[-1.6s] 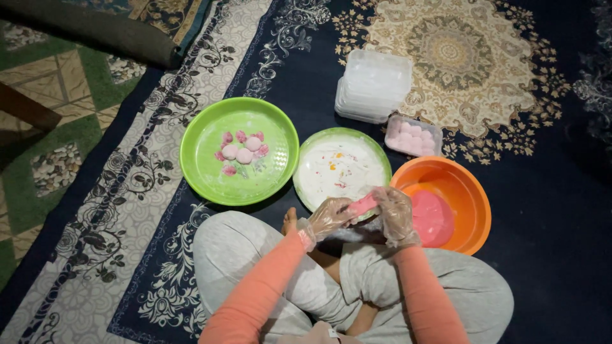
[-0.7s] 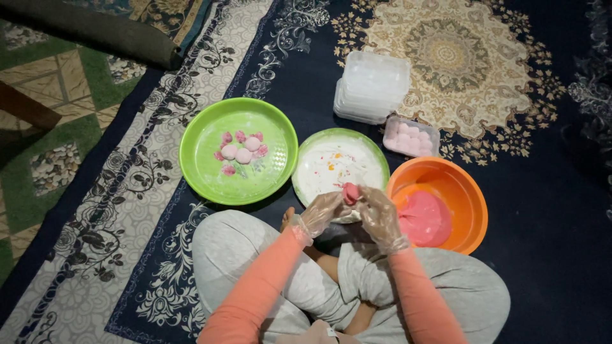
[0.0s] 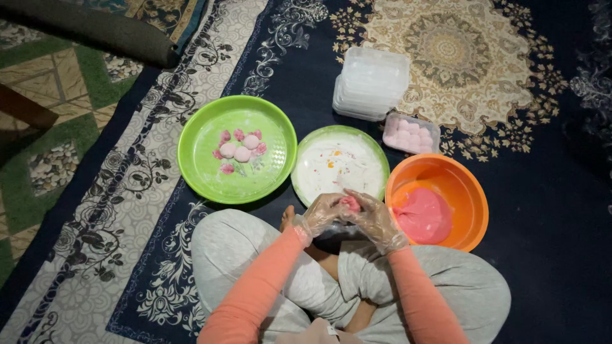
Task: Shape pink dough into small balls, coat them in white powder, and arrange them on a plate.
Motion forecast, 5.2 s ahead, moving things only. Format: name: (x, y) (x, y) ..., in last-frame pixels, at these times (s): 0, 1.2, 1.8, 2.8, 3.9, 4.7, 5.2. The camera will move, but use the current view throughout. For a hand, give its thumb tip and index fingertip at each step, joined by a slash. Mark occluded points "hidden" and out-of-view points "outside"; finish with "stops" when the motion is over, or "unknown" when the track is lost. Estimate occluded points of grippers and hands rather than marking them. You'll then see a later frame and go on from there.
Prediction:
left hand: (350, 204)/(352, 200) (348, 200)/(351, 205) (351, 198)/(353, 194) (346, 200)/(348, 207) (351, 206)/(350, 202) (343, 201)/(348, 202) (337, 198)/(338, 209)
right hand: (343, 213)/(346, 188) (373, 189)/(376, 184) (351, 203)/(364, 177) (363, 198)/(363, 194) (354, 204)/(357, 188) (333, 215)/(338, 202) (363, 204)/(363, 194)

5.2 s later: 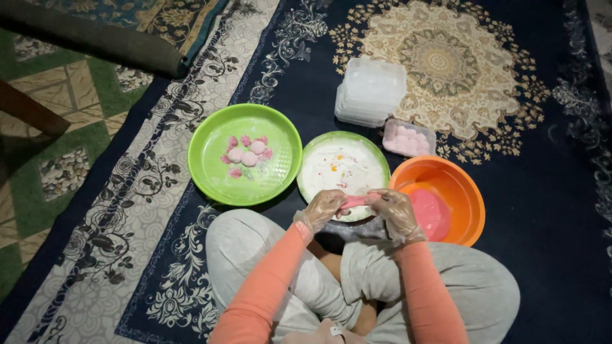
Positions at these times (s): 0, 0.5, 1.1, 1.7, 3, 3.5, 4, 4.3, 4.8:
small piece of pink dough: (360, 201) (363, 188) (357, 184) (352, 195) (360, 194) (355, 193) (354, 204) (353, 201) (357, 194)
left hand: (345, 195)/(347, 205) (352, 185)/(353, 193) (362, 182)/(367, 181) (356, 195)/(362, 197) (350, 195)/(354, 193) (358, 195)/(359, 191) (353, 199)/(357, 200) (351, 197)/(359, 199) (341, 194)/(345, 195)
right hand: (371, 199)/(370, 190) (381, 193)/(378, 183) (355, 196)/(367, 174) (343, 204)/(347, 187) (377, 192)/(382, 183) (356, 202)/(368, 181) (344, 215)/(348, 195) (348, 206)/(353, 196) (370, 191)/(371, 194)

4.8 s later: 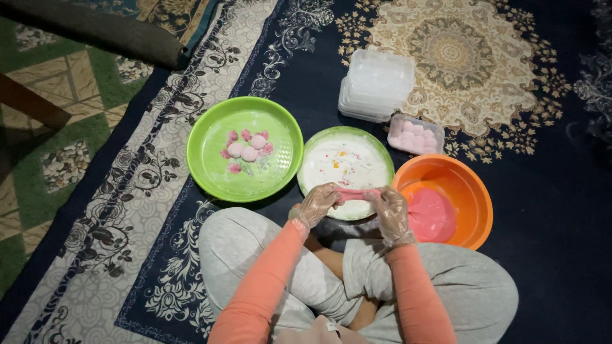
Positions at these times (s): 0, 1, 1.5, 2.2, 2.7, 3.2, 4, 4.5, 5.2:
small piece of pink dough: (356, 195) (351, 193) (350, 205) (357, 199) (359, 199) (349, 195) (347, 205) (356, 203) (361, 198)
left hand: (339, 194)/(344, 195) (346, 197)/(354, 190) (350, 199)/(355, 200) (342, 198)/(345, 203) (344, 198)/(347, 205) (345, 199)/(348, 202) (346, 200)/(352, 201) (346, 205)/(352, 209) (339, 205)/(344, 209)
right hand: (369, 192)/(370, 196) (353, 203)/(361, 188) (341, 213)/(346, 195) (373, 191)/(374, 194) (379, 189)/(379, 192) (347, 203)/(351, 190) (337, 213)/(343, 196) (364, 194)/(364, 198) (371, 190)/(375, 191)

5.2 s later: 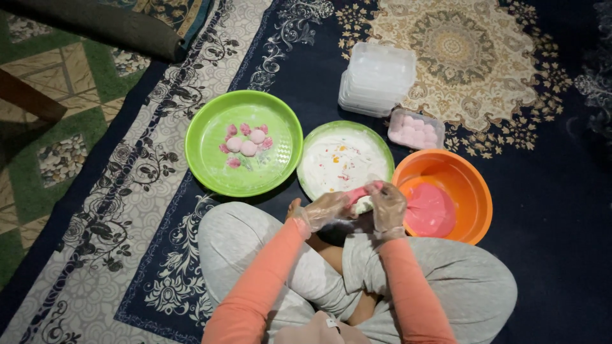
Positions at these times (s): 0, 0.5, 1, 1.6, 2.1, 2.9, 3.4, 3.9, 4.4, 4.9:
small piece of pink dough: (361, 192) (347, 189) (347, 193) (350, 195) (352, 199) (351, 198) (375, 179) (375, 190) (386, 194) (384, 192)
left hand: (339, 199)/(344, 203) (334, 184)/(345, 197) (342, 188)/(350, 191) (347, 193)/(352, 195) (344, 194)/(346, 193) (334, 190)/(339, 194) (368, 186)/(369, 174) (378, 189)/(377, 194) (372, 185)/(377, 196) (366, 182)/(369, 195)
right hand: (371, 184)/(375, 185) (344, 197)/(350, 186) (343, 200)/(361, 172) (348, 199)/(356, 195) (355, 199)/(362, 198) (368, 202)/(370, 195) (388, 190)/(391, 175) (365, 208)/(367, 171) (393, 197)/(389, 191) (408, 188)/(401, 188)

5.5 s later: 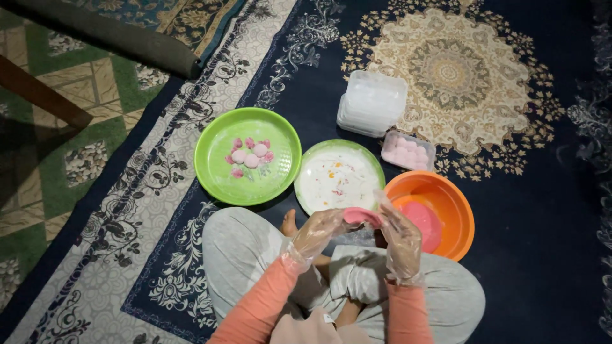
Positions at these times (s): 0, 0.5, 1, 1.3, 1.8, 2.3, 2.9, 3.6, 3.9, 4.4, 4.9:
small piece of pink dough: (361, 216) (356, 225) (357, 222) (361, 221) (360, 216) (358, 215) (348, 226) (363, 222) (363, 219) (363, 211) (352, 224)
left hand: (360, 221)/(360, 219) (361, 228)/(360, 225) (348, 213)/(350, 222) (347, 211)/(348, 222) (346, 214)/(347, 223) (351, 215)/(354, 212) (355, 225)/(348, 227) (348, 213)/(348, 228) (344, 212)/(347, 221) (352, 217)/(359, 208) (360, 224)/(361, 222)
right hand: (382, 221)/(388, 203) (345, 237)/(359, 206) (353, 224)/(359, 227) (378, 214)/(375, 217) (380, 215)/(380, 217) (365, 225)/(373, 213) (341, 237)/(348, 218) (386, 222)/(386, 217) (387, 218)/(385, 210) (371, 223)/(386, 202) (349, 231)/(354, 213)

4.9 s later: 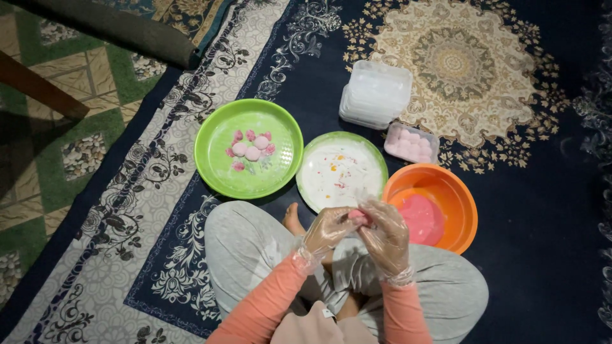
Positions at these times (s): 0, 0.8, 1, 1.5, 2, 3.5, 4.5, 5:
small piece of pink dough: (359, 217) (368, 213) (369, 213) (373, 203) (365, 210) (370, 213) (361, 224) (370, 219)
left hand: (366, 217)/(367, 215) (357, 206)/(354, 219) (353, 203)/(345, 219) (337, 201)/(353, 207) (366, 220)/(366, 208) (329, 208)/(330, 214) (367, 217)/(365, 222) (360, 208)/(361, 219)
right hand: (355, 224)/(361, 206) (385, 211)/(387, 207) (394, 209)/(394, 203) (396, 211)/(400, 192) (356, 218)/(381, 194) (398, 213)/(392, 210) (356, 230)/(358, 209) (377, 219)/(386, 209)

